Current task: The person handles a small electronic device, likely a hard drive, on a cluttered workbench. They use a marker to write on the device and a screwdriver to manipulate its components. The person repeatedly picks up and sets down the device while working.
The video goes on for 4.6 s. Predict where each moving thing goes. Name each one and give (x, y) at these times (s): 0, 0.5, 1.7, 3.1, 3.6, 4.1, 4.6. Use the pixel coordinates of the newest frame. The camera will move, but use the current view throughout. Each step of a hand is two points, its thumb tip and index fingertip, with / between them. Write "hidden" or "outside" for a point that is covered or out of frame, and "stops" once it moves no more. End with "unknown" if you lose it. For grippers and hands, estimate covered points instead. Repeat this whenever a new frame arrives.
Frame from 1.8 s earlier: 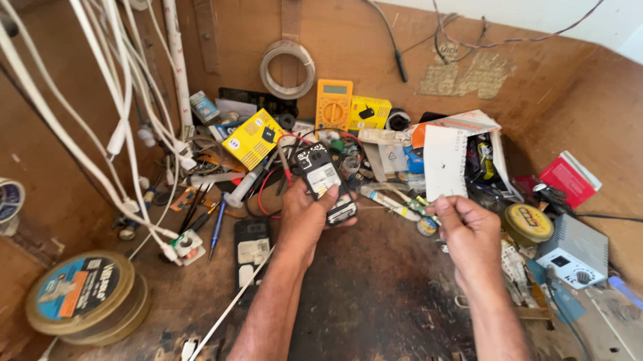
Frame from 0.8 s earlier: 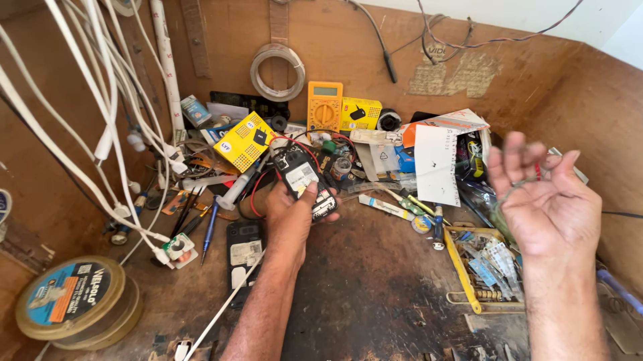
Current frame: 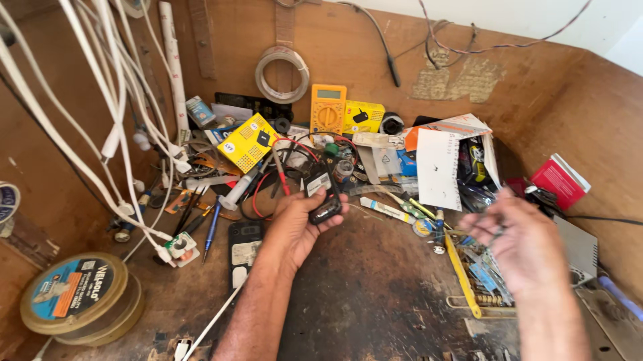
black mobile phone with white labels and white markings: (321, 193) (329, 190) (347, 206) (342, 208) (340, 208) (342, 209) (330, 199)
slim white and blue cutter tool: (387, 210) (387, 210) (384, 205) (378, 207) (363, 205) (377, 216) (378, 210)
left hand: (322, 189)/(333, 192) (329, 188)/(339, 186) (341, 202)/(333, 185) (337, 205)/(321, 171) (338, 206)/(324, 173) (334, 201)/(334, 187) (299, 181)/(330, 176)
right hand: (507, 194)/(497, 209) (427, 210)/(449, 190) (389, 208)/(385, 200) (366, 203)/(367, 189) (365, 207)/(366, 194) (370, 204)/(363, 197) (365, 205)/(363, 191)

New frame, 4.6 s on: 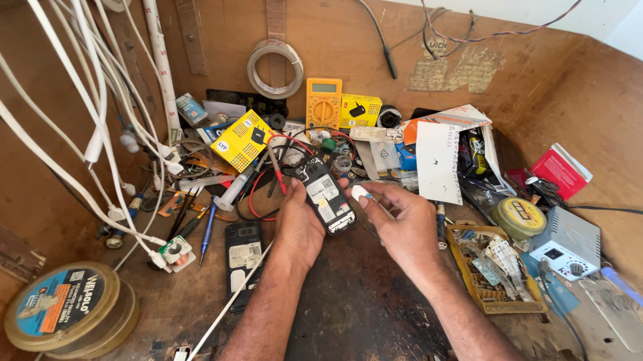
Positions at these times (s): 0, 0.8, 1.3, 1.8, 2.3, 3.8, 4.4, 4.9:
slim white and blue cutter tool: (376, 206) (370, 203) (355, 194) (366, 204) (355, 223) (346, 224) (372, 206) (373, 214)
left hand: (293, 178)/(325, 172) (299, 180)/(319, 172) (300, 182)/(319, 174) (303, 182)/(326, 175) (300, 181)/(314, 164) (303, 181)/(310, 162) (291, 179)/(314, 171) (298, 179)/(323, 171)
right hand: (362, 201)/(360, 186) (354, 197)/(352, 179) (348, 193)/(349, 183) (360, 203)/(358, 195) (340, 224)/(344, 212) (340, 228)/(342, 222) (370, 206)/(371, 204) (363, 212)/(365, 204)

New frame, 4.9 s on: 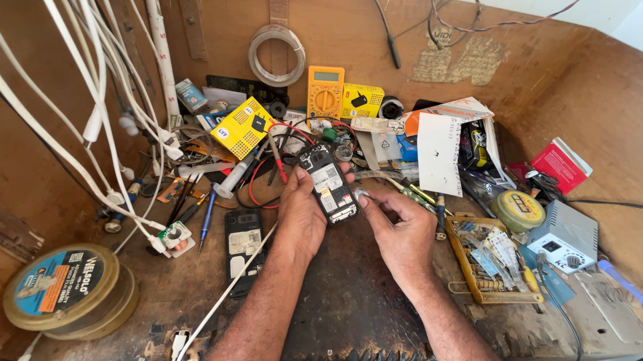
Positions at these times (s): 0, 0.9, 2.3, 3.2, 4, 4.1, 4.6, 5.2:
slim white and blue cutter tool: (374, 203) (368, 201) (354, 218) (351, 217) (354, 217) (355, 221) (351, 213) (390, 190)
left hand: (299, 166)/(325, 159) (299, 169)/(327, 164) (306, 169)/(316, 155) (308, 171)/(318, 157) (312, 171)/(310, 151) (313, 172)/(309, 150) (314, 170)/(314, 148) (321, 166)/(302, 151)
right hand: (364, 200)/(366, 192) (360, 202)/(359, 198) (341, 216)/(344, 203) (341, 215)/(340, 210) (342, 214)/(344, 205) (340, 213)/(344, 205) (339, 211)/(338, 203) (391, 191)/(389, 195)

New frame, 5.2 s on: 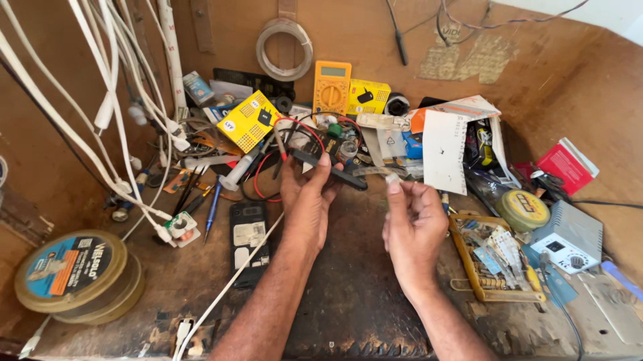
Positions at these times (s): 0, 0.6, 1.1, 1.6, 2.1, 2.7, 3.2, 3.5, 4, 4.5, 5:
black mobile phone with white labels and white markings: (330, 170) (377, 202) (353, 193) (354, 195) (353, 195) (353, 195) (356, 199) (356, 195) (355, 205) (362, 209) (363, 211)
slim white and blue cutter tool: (395, 185) (412, 184) (390, 179) (379, 180) (382, 187) (370, 178) (388, 198) (406, 194) (400, 217) stops
left hand: (326, 159)/(306, 144) (372, 190)/(360, 175) (350, 194)/(331, 156) (353, 197)/(337, 155) (354, 198)/(339, 155) (354, 198)/(339, 155) (352, 194)/(345, 165) (328, 168)/(356, 173) (336, 171)/(369, 176) (351, 173)/(375, 177) (354, 175)/(377, 177)
right hand: (396, 185)/(394, 189) (387, 184)/(386, 188) (385, 177)/(385, 171) (374, 180)/(376, 167) (371, 180)/(370, 167) (370, 176)/(367, 168) (383, 175)/(379, 170) (408, 186)/(408, 182) (394, 183)/(395, 171) (376, 183)/(375, 167) (378, 184)/(387, 172)

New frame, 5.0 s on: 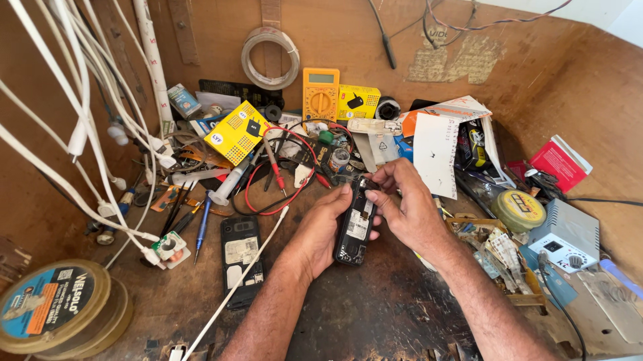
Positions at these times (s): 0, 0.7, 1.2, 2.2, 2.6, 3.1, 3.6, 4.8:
black mobile phone with white labels and white markings: (357, 221) (359, 230) (358, 231) (368, 230) (365, 225) (365, 228) (361, 231) (355, 230)
left hand: (347, 185)/(370, 186) (342, 178)/(347, 179) (332, 174)/(338, 180) (360, 190)/(379, 190) (359, 192)/(369, 174) (347, 184)/(359, 179) (333, 183)/(339, 188) (320, 177)/(328, 184)
right hand: (371, 192)/(379, 180) (369, 200)/(375, 190) (369, 202)/(373, 191) (383, 199)/(386, 187) (387, 195)/(392, 184) (381, 197)/(387, 185) (370, 200)/(368, 186) (365, 197)/(360, 184)

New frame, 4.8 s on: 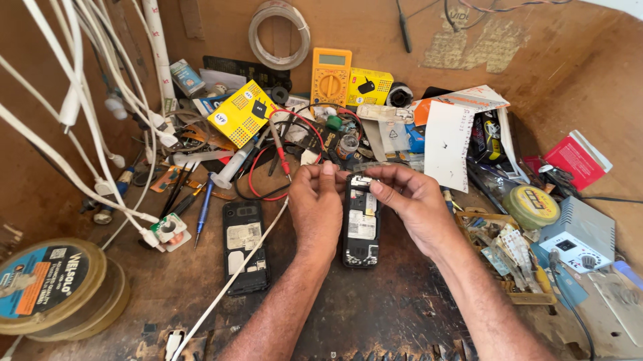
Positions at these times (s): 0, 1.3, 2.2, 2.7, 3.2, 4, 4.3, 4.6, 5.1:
black mobile phone with white labels and white markings: (362, 221) (363, 211) (388, 201) (381, 204) (364, 158) (365, 176) (367, 180) (373, 172) (374, 172)
left hand: (328, 164)/(336, 171) (324, 161)/(330, 166) (245, 139)/(242, 151) (392, 167)/(383, 163) (333, 147)/(329, 146) (354, 174)/(360, 161) (354, 177)/(360, 163) (357, 185)/(361, 165) (364, 196)/(364, 171)
right hand: (374, 187)/(369, 173) (375, 170)/(368, 172) (403, 163)/(399, 157) (388, 165)/(389, 163) (393, 167)/(387, 165) (395, 170)/(390, 162) (391, 168)/(388, 163) (399, 169)/(400, 152) (406, 163)/(403, 154)

